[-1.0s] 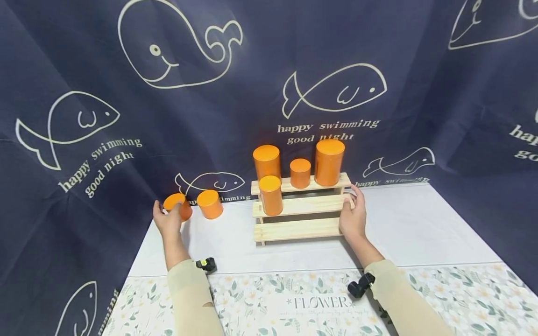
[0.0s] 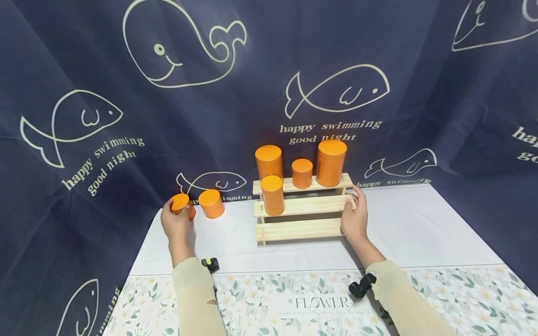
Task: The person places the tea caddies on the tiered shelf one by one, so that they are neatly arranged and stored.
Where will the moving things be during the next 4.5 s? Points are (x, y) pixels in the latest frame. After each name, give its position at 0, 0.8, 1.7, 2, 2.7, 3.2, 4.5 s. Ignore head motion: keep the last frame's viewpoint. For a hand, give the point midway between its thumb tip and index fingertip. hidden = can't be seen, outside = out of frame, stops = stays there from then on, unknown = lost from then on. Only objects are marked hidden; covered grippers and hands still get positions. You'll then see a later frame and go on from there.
short wide orange tea caddy: (182, 207) (178, 206) (175, 204) (177, 203) (185, 197) (194, 197) (207, 198)
left hand: (182, 204) (170, 200) (163, 195) (173, 190) (186, 184) (197, 185) (212, 186)

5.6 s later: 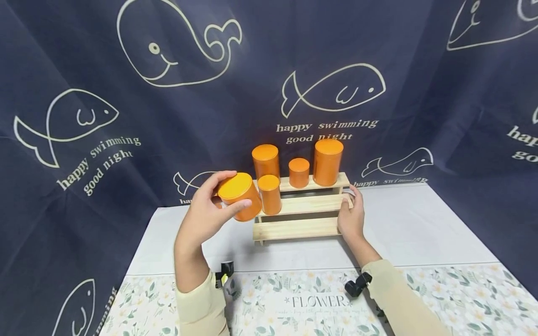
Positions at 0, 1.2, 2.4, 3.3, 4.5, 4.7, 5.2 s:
short wide orange tea caddy: (240, 197) (306, 196) (311, 196) (307, 198) stops
left hand: (247, 190) (318, 190) (323, 190) (317, 193) (318, 191) (320, 190) (325, 182)

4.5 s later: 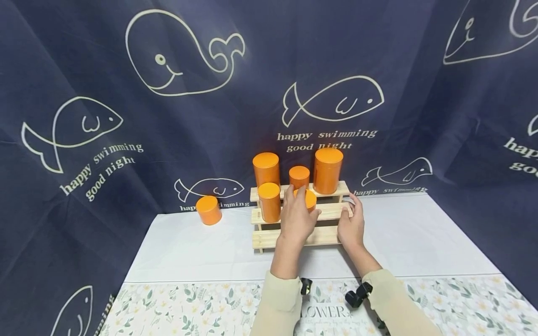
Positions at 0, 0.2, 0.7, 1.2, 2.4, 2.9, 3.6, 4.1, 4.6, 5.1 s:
left hand: (318, 198) (320, 197) (325, 189) (314, 179) (253, 176) (235, 179) (210, 192) (205, 200) (202, 203) (206, 202)

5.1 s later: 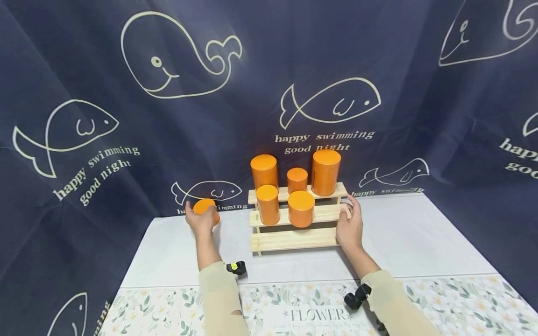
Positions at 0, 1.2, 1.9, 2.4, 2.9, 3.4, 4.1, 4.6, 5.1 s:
short orange tea caddy: (207, 212) (204, 207) (210, 199) (236, 202) (263, 194) (283, 192) (321, 191) (335, 190) (347, 192)
left hand: (204, 205) (200, 198) (200, 190) (215, 194) (234, 188) (252, 187) (289, 192) (310, 196) (331, 196)

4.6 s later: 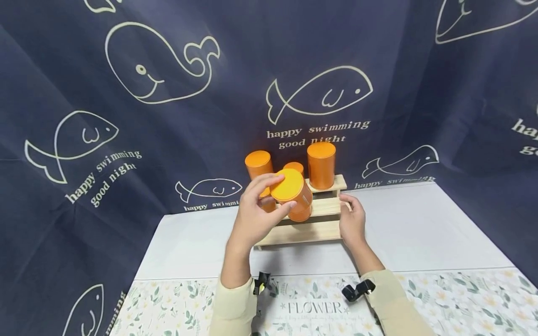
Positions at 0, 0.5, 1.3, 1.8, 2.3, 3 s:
short orange tea caddy: (292, 190) (313, 190) (330, 194) (329, 199) (328, 200) hidden
left hand: (296, 193) (319, 192) (338, 194) (337, 201) (335, 201) unknown

